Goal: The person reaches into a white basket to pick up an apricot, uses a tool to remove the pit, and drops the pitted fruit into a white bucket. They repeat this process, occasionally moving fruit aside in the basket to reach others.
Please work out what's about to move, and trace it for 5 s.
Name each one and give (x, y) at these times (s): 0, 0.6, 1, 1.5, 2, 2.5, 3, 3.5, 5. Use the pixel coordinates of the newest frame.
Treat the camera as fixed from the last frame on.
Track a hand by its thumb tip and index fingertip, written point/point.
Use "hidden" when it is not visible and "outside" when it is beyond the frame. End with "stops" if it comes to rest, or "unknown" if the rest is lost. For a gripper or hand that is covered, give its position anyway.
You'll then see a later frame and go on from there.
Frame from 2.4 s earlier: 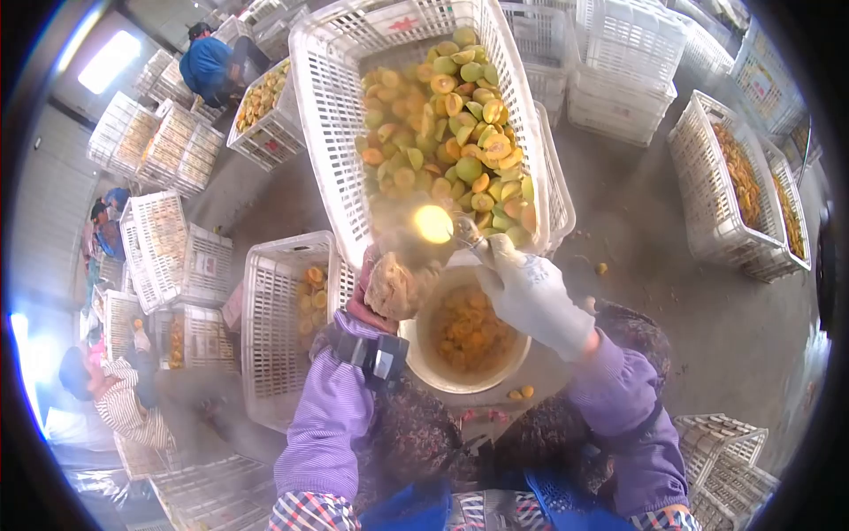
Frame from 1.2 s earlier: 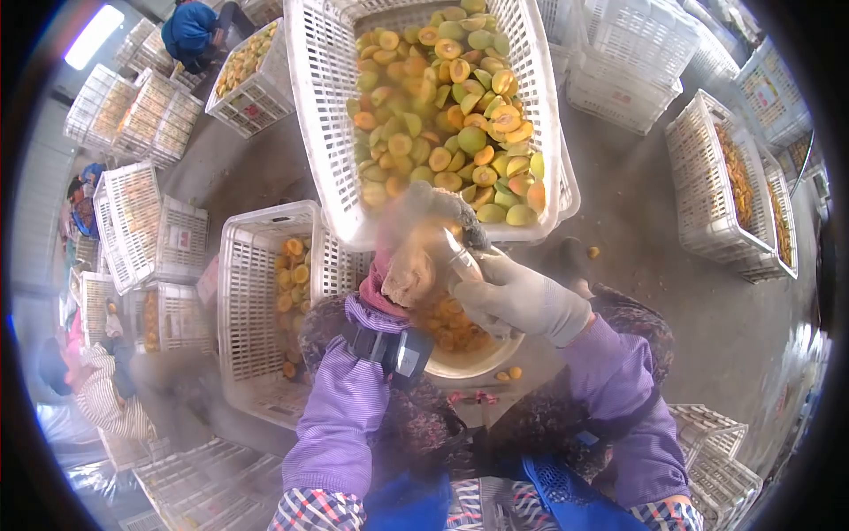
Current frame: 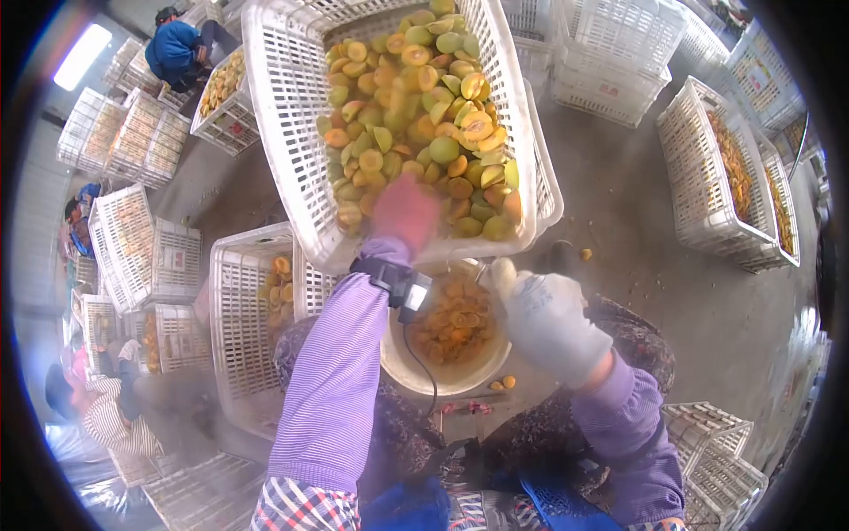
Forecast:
metal pitting tool: (484, 276) (447, 278) (442, 268) (438, 296) (420, 335) (463, 301) (472, 266) (447, 272) hidden
apricot half: hidden (415, 258) (415, 251) (413, 271) (366, 288) hidden hidden hidden hidden
apricot half: hidden hidden hidden hidden hidden hidden (401, 214) (417, 250) hidden
left hand: (427, 197)/(423, 193) (415, 255)/(419, 232) (417, 255)/(412, 238) (390, 230)/(408, 250) (355, 252)/(376, 259) (402, 225)/(412, 206) (395, 186)/(411, 181) (418, 251)/(417, 232) (338, 254)/(327, 228)
right hand: (504, 298)/(506, 274) (457, 302)/(463, 276) (460, 299)/(455, 260) (437, 329)/(435, 312) (427, 367)/(436, 366) (477, 314)/(479, 289) (481, 289)/(488, 272) (459, 298)/(460, 259) (485, 355)/(482, 336)

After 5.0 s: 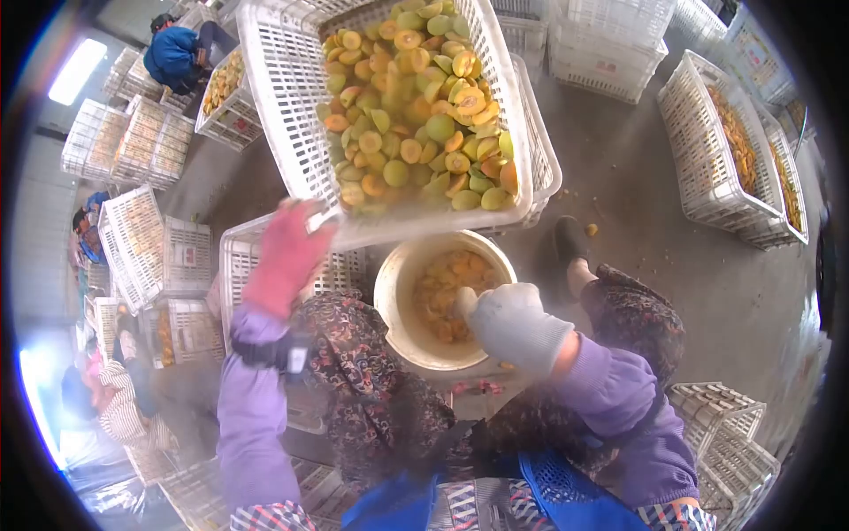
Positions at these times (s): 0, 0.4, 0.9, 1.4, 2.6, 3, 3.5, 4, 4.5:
metal pitting tool: hidden (490, 220) (434, 244) (429, 237) (442, 259) (427, 272) (438, 284) (447, 293) (434, 238)
apricot half: hidden hidden (408, 218) (410, 222) (408, 235) (415, 245) hidden hidden hidden
left hand: (338, 227)/(327, 205) (440, 194)/(443, 167) (410, 250)/(410, 224) (412, 267)/(409, 240) (385, 192)/(416, 210) (390, 182)/(427, 214) (254, 256)/(251, 248) (408, 177)/(400, 157) (420, 241)/(417, 207)
right hand: (486, 323)/(481, 304) (499, 239)/(517, 229) (441, 268)/(451, 251) (444, 268)/(448, 237) (434, 296)/(444, 288) (426, 304)/(434, 311) (473, 328)/(473, 317) (475, 306)/(475, 291) (446, 264)/(452, 241)

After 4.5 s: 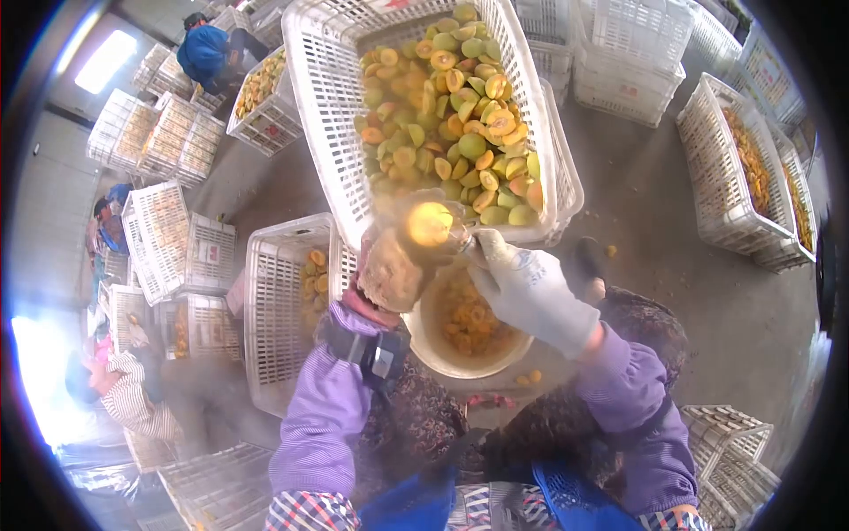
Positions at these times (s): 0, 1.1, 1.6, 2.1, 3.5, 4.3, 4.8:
metal pitting tool: (468, 246) (467, 258) (470, 256) (473, 275) (480, 278) (507, 258) (506, 265)
apricot half: (430, 223) (443, 240) (444, 236) (444, 253) hidden hidden hidden
left hand: (455, 248)/(454, 217) (435, 225)/(451, 218) (450, 231)/(456, 231) (431, 212)/(455, 233) (410, 154)/(394, 147) (450, 172)/(444, 153) (335, 236)/(330, 217)
right hand: (478, 270)/(484, 250) (470, 293)/(469, 272) (471, 289)/(466, 272) (463, 307)/(472, 312) (507, 296)/(505, 276) (535, 279)/(531, 265) (531, 281)/(540, 272)

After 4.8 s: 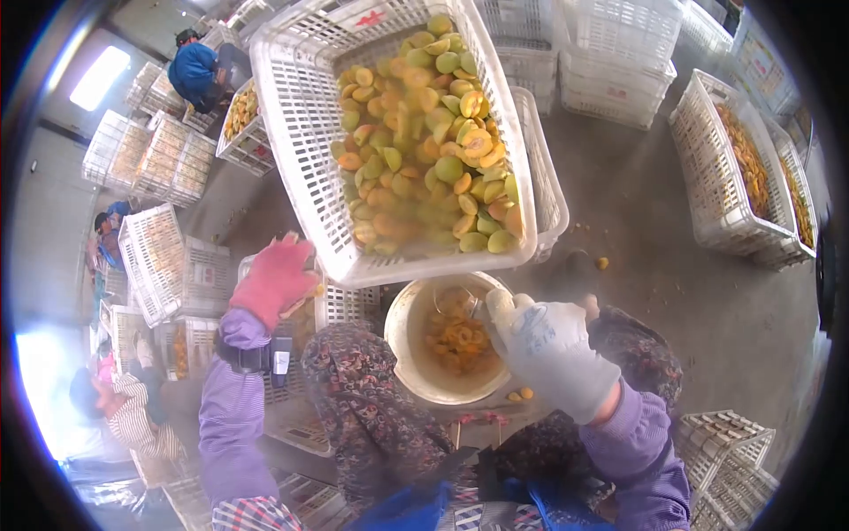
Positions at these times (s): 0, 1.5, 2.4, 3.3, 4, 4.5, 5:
metal pitting tool: (474, 307) (454, 267) (450, 272) (450, 292) (444, 343) (452, 337) (469, 305)
apricot half: hidden (420, 259) (430, 255) (425, 269) (354, 293) hidden hidden
left hand: (311, 273)/(307, 253) (423, 281)/(419, 250) (429, 290)/(427, 255) (413, 247)/(430, 235) (322, 263)/(340, 267) (363, 240)/(365, 224) (374, 238)/(375, 226)
right hand: (500, 323)/(509, 314) (473, 298)/(468, 263) (452, 309)/(458, 284) (443, 320)/(449, 303) (458, 357)/(461, 345) (480, 349)/(477, 335) (491, 323)/(491, 305)

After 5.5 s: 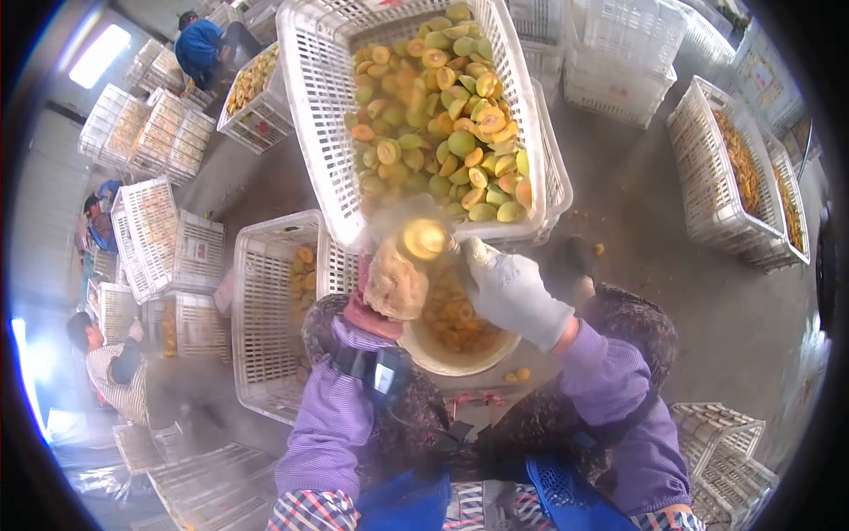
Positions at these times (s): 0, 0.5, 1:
left hand: (400, 242)/(404, 223) (420, 231)/(417, 208) (410, 222)/(425, 213)

